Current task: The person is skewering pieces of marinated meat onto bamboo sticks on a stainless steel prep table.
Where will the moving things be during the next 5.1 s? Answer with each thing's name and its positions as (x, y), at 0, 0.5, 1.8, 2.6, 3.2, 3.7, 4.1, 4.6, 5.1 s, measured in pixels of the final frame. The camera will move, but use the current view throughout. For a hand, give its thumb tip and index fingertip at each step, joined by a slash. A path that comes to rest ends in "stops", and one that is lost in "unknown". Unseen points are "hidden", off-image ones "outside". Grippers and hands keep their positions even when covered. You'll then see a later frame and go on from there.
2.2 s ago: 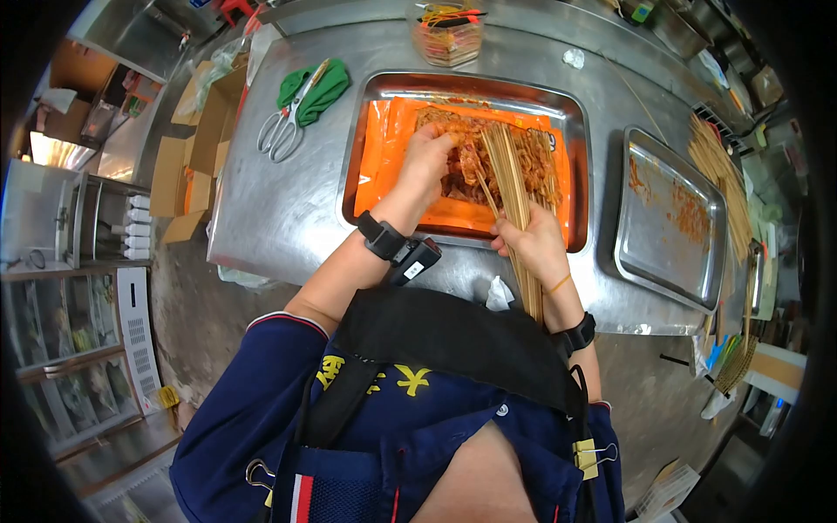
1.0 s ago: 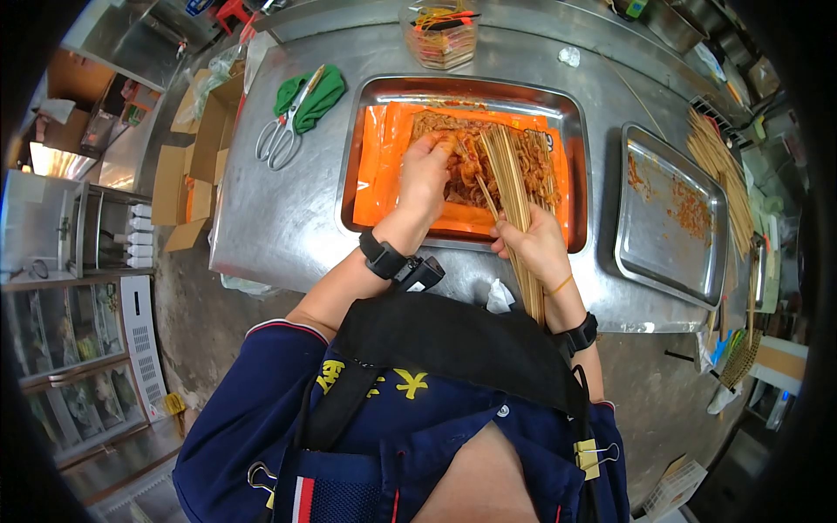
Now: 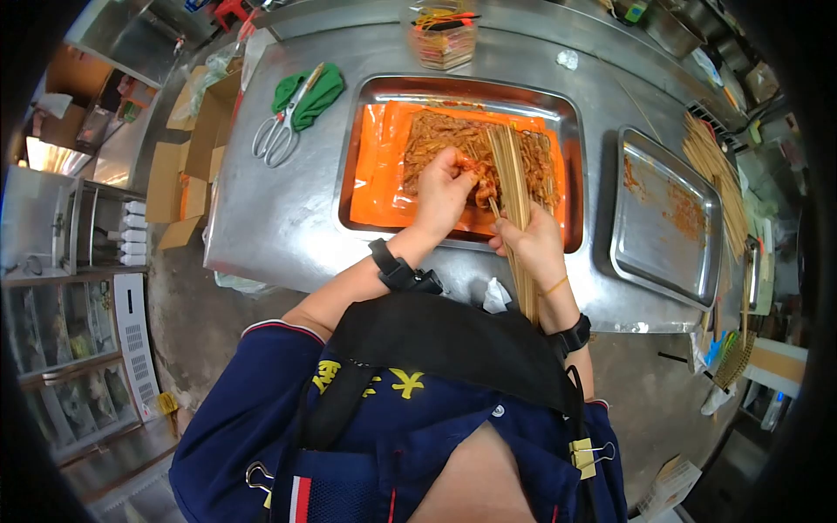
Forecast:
left hand: (476, 169)/(475, 166) (476, 161)/(480, 158) (482, 161)/(489, 165) (481, 161)/(491, 164) (420, 148)/(422, 138) (447, 178)/(450, 156) (431, 172)/(431, 160) (442, 179)/(440, 161) (416, 184)/(415, 160)

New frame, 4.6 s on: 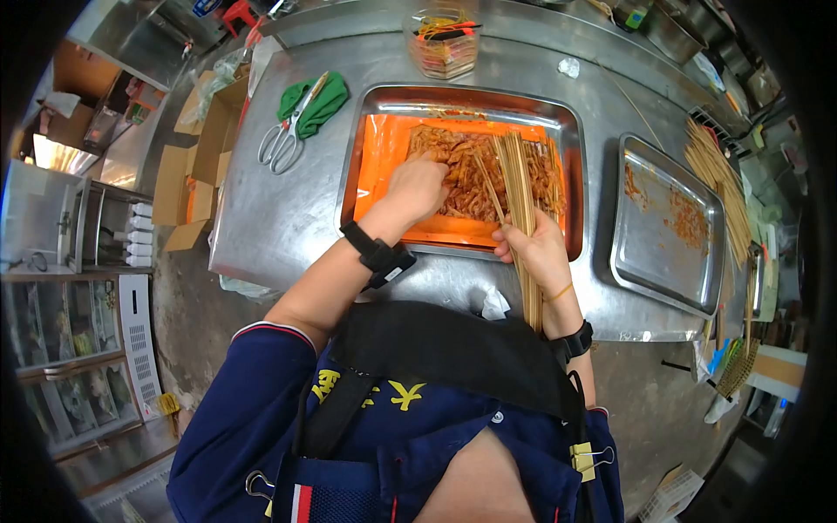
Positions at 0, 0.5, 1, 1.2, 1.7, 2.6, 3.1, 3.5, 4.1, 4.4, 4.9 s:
marinated meat piece: hidden hidden hidden (431, 167) (420, 163) (445, 149) (445, 138) (459, 150) (466, 172) stops
left hand: (443, 188)/(441, 170) (416, 192)/(416, 169) (440, 197)/(443, 175) (425, 181)/(428, 164) (414, 173)/(421, 154) (444, 144)/(444, 138) (450, 135)/(448, 125) (459, 154)/(463, 140) (462, 152)/(463, 142) (450, 149)/(459, 145) (450, 154)/(460, 151)

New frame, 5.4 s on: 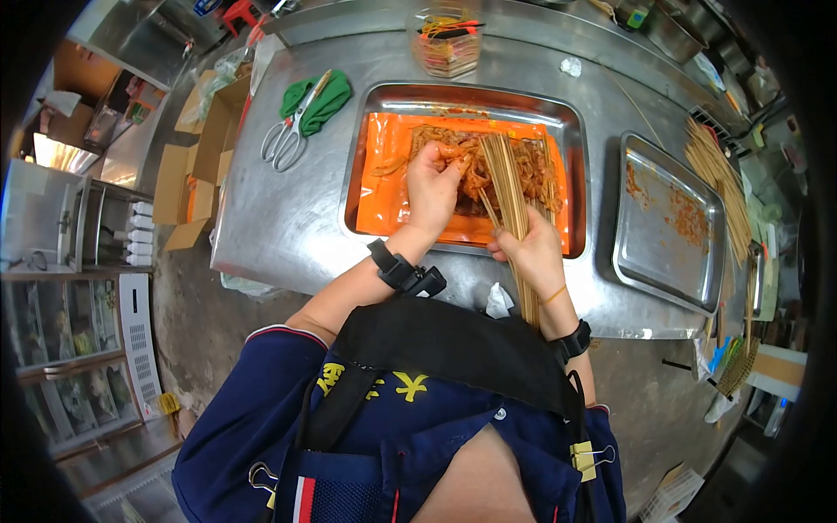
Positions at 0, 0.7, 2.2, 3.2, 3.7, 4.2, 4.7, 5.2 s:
bundle of bamboo skewers: (515, 222) (520, 218) (535, 219) stops
single bamboo skewer: (490, 211) (500, 213) (509, 223) (507, 210) hidden hidden hidden hidden
marinated meat piece: (472, 169) (484, 184) (495, 193) (493, 179) (560, 196) stops
left hand: (464, 157)/(464, 150) (485, 178)/(485, 169) (489, 219)/(501, 217) (492, 165)/(495, 171) (493, 162)/(496, 167) (489, 172)/(491, 177) (467, 164)/(469, 162) (449, 160)/(435, 154)
right hand: (500, 230)/(501, 215) (506, 224)/(513, 213) (519, 221)/(519, 215) (515, 223)/(514, 217) stops

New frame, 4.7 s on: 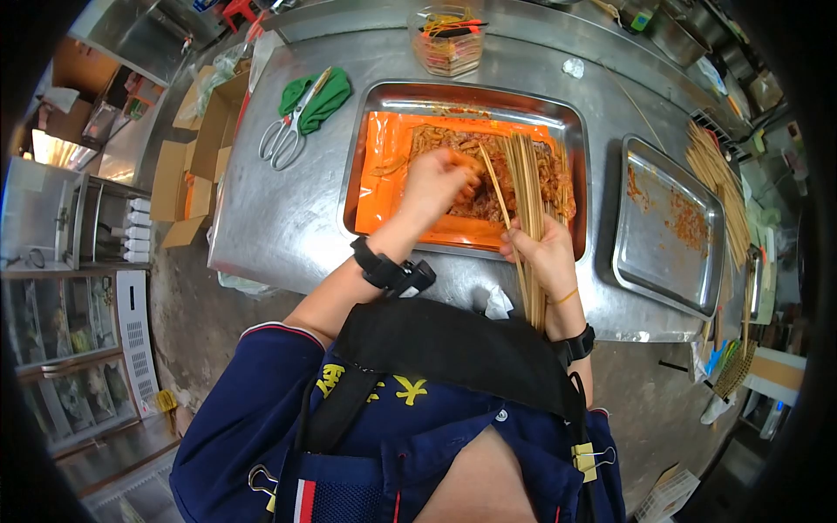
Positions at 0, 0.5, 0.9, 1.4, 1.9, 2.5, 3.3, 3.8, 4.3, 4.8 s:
marinated meat piece: hidden hidden (435, 157) (456, 146) (468, 155) (470, 159) (470, 166) (472, 170) (479, 166) (491, 195)
left hand: (468, 166)/(471, 163) (450, 161)/(436, 154) (430, 150)/(439, 150) (453, 136)/(465, 137) (463, 159)/(468, 158) (471, 157)/(479, 157) (465, 149)/(470, 148) (461, 152)/(469, 147) (470, 159)/(474, 143) (488, 194)/(494, 184)

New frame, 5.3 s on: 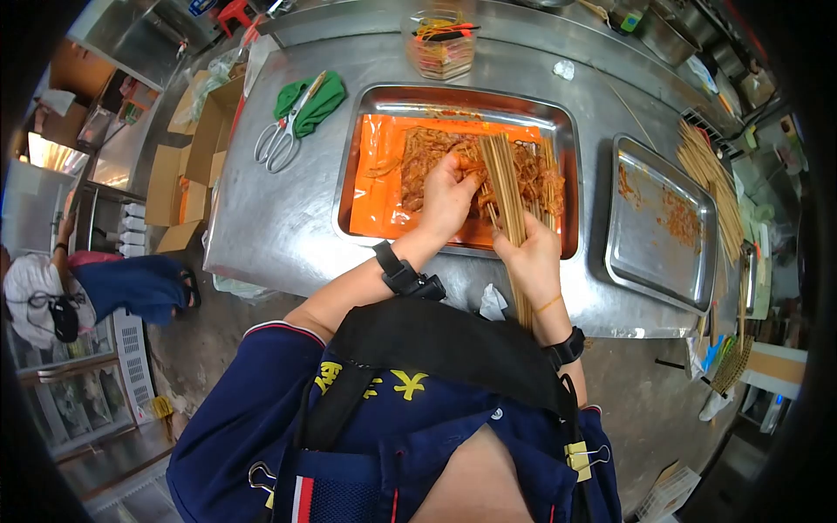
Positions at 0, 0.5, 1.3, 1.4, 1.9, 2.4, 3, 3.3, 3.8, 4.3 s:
marinated meat piece: hidden hidden hidden hidden hidden hidden hidden (432, 174) (435, 158) (437, 156)
left hand: (478, 175)/(481, 157) (511, 157)/(513, 152) (488, 168)/(491, 175) (489, 168)/(492, 177) (482, 167)/(487, 171) (473, 170)/(473, 173) (413, 179)/(412, 171) (431, 179)/(427, 171) (439, 149)/(445, 145) (443, 143)/(451, 136)

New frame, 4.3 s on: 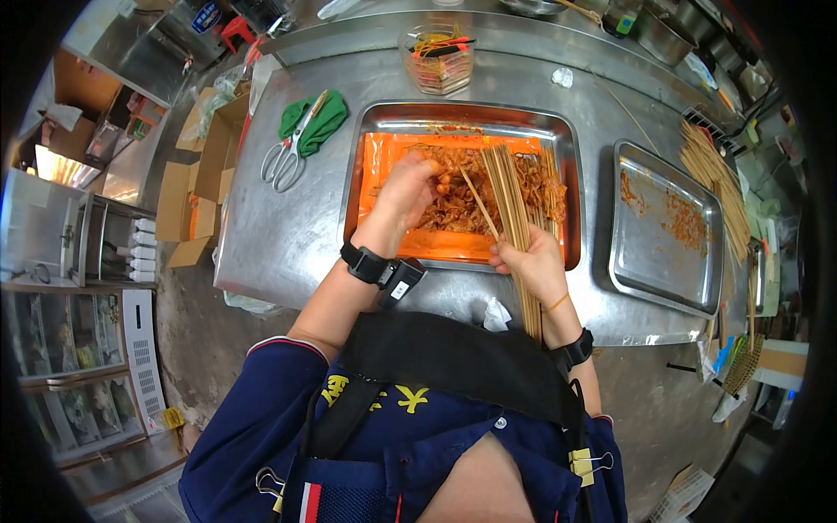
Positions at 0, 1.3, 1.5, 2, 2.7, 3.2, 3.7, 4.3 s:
marinated meat piece: (437, 174) (444, 171) (448, 176) (462, 181) (457, 179) (460, 177) (466, 174) (479, 194)
left hand: (442, 160)/(449, 153) (445, 153)/(454, 155) (448, 166)/(459, 168) (462, 179)/(470, 183) (446, 167)/(456, 165) (450, 165)/(459, 162) (463, 177)/(469, 169) (475, 191)/(477, 181)

